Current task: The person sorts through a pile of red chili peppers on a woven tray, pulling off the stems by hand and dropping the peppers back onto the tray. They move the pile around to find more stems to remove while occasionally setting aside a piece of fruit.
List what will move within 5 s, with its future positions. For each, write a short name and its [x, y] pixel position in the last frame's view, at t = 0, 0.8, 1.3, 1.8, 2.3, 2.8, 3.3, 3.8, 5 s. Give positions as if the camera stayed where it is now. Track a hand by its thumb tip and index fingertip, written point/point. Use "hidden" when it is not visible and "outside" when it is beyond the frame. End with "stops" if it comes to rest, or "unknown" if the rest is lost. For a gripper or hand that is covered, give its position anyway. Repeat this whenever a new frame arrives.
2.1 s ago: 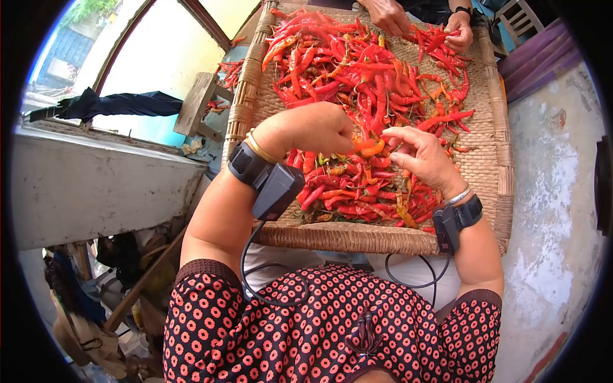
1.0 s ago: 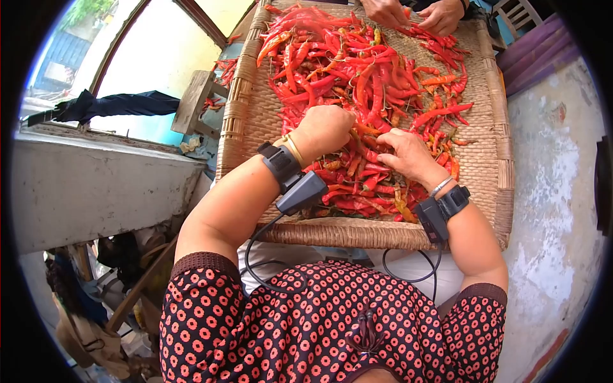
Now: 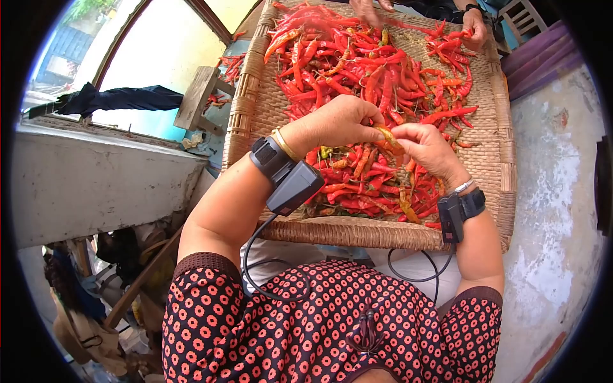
orange-yellow chili pepper: [388, 140] [390, 127] [351, 91] hidden hidden hidden hidden hidden hidden
curved red chili pepper: hidden hidden hidden hidden [375, 127] [397, 157] [410, 112] [428, 100] [428, 100]
long red chili pepper: hidden hidden hidden hidden hidden hidden hidden [376, 122] [409, 122]
left hand: [378, 136]/[380, 126] [384, 130]/[382, 126] [349, 101]/[337, 98] [334, 152]/[334, 135] [350, 120]/[359, 109] [381, 137]/[389, 125] [366, 136]/[370, 123] [352, 144]/[356, 135] [391, 116]/[395, 106]
right hand: [395, 143]/[388, 139] [394, 156]/[390, 149] [453, 107]/[448, 100] [426, 123]/[420, 116] [412, 133]/[408, 120] [398, 146]/[393, 129] [440, 122]/[439, 117] [384, 171]/[376, 156] [424, 120]/[419, 102]

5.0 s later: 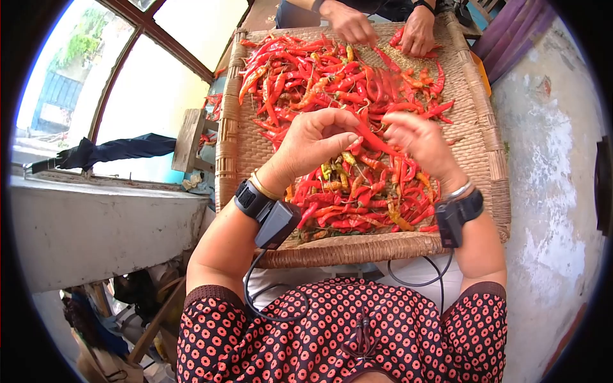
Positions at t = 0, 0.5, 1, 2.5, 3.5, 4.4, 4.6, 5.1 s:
long red chili pepper: [374, 140] [360, 124] hidden hidden hidden hidden hidden hidden
left hand: [354, 138]/[358, 127] [347, 136]/[348, 124] [374, 113]/[375, 102] [359, 179]/[375, 170] [349, 162]/[344, 156] [347, 151]/[340, 141] [354, 176]/[356, 156] [358, 169]/[359, 153]
right hand: [390, 133]/[384, 115] [419, 106]/[435, 94] [394, 145]/[389, 131] [385, 144]/[380, 128] [395, 159]/[389, 150] [391, 174]/[395, 163] [400, 164]/[400, 157] [419, 136]/[414, 134]

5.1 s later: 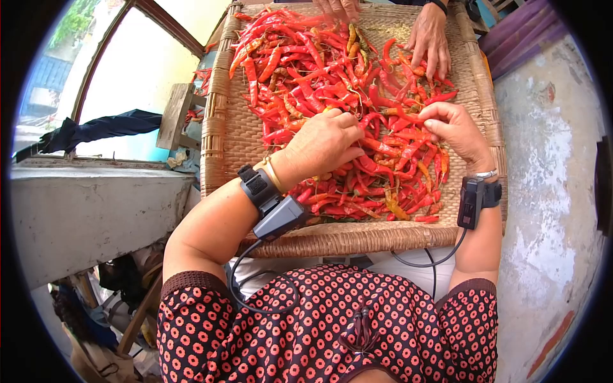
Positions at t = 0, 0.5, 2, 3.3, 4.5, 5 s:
slender red chili pepper: [412, 117] [425, 79] hidden hidden hidden hidden
red chili pepper: hidden hidden hidden hidden [370, 135] [414, 73]
left hand: [357, 153]/[359, 136] [355, 157]/[358, 144] [347, 155]/[345, 149] [325, 110]/[322, 85] [338, 125]/[332, 117] [348, 120]/[342, 118]
right hand: [424, 124]/[419, 121] [440, 87]/[435, 72] [418, 114]/[416, 89] [429, 105]/[433, 85] [385, 138]/[382, 127] [431, 94]/[435, 79]

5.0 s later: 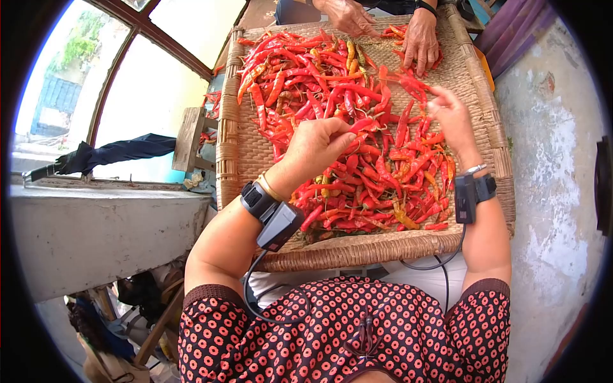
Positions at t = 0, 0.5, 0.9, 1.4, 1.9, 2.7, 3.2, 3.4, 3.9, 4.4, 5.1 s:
long orange chili pepper: hidden hidden hidden hidden hidden [362, 147] [362, 147] [362, 147] [366, 142] [384, 92] [405, 104]
left hand: [350, 138]/[344, 137] [352, 141]/[346, 132] [343, 139]/[337, 132] [346, 152]/[345, 140] [344, 154]/[340, 145] [344, 154]/[343, 141] [348, 156]/[347, 146] [347, 153]/[345, 147] [346, 139]/[343, 138] [345, 149]/[340, 138] [350, 156]/[351, 145]
right hand: [429, 104]/[432, 88] [422, 108]/[414, 102] [396, 144]/[395, 130] [405, 132]/[402, 125] [372, 107]/[371, 96] [403, 118]/[402, 104] [431, 88]/[438, 78] [397, 129]/[402, 124] [396, 113]/[394, 102] [415, 96]/[411, 94] [378, 153]/[374, 151]

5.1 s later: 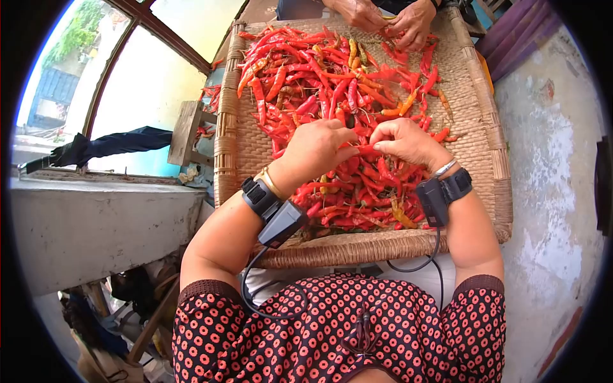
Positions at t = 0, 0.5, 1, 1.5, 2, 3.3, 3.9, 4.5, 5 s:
red chili pepper: hidden [357, 147] [352, 148] [354, 147] [422, 71] hidden hidden hidden hidden
plump red chili pepper: hidden hidden hidden hidden hidden hidden hidden [366, 134] [356, 113]
left hand: [350, 150]/[351, 139] [321, 123]/[317, 111] [322, 137]/[320, 121] [329, 131]/[323, 127] [334, 114]/[331, 108] [340, 138]/[340, 125] [352, 164]/[345, 152] [358, 156]/[356, 150] [355, 127]/[356, 136]
right hand: [378, 148]/[374, 146] [421, 89]/[421, 82] [371, 151]/[370, 142] [372, 151]/[370, 141] [425, 94]/[420, 88] [410, 95]/[403, 89] [375, 175]/[380, 165] [388, 142]/[388, 145] [393, 118]/[393, 125]

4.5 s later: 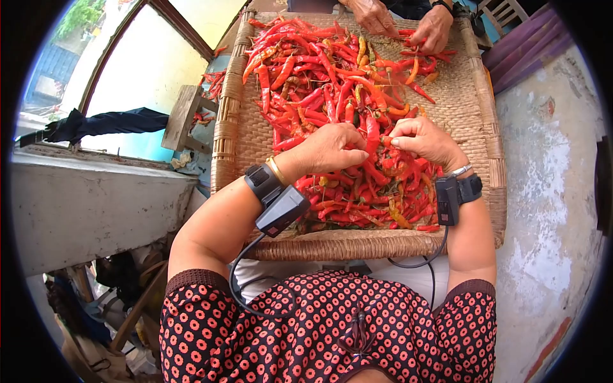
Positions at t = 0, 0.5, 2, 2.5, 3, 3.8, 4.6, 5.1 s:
plump red chili pepper: [372, 134] [365, 111] hidden hidden hidden hidden hidden hidden
wrinkled yellow chili pepper: [397, 215] [397, 215] [397, 215] [397, 215] [397, 215] [394, 212] [393, 152] [394, 153]
left hand: [362, 155]/[360, 149] [363, 126]/[362, 134] [358, 155]/[358, 146] [356, 167]/[356, 159] [350, 154]/[347, 148] [344, 147]/[337, 140] stops
right hand: [392, 144]/[392, 147] [398, 121]/[397, 127] [459, 83]/[456, 71] [415, 166]/[413, 145] [409, 153]/[410, 142] [386, 208]/[394, 192] [404, 133]/[401, 131] [404, 140]/[400, 134]

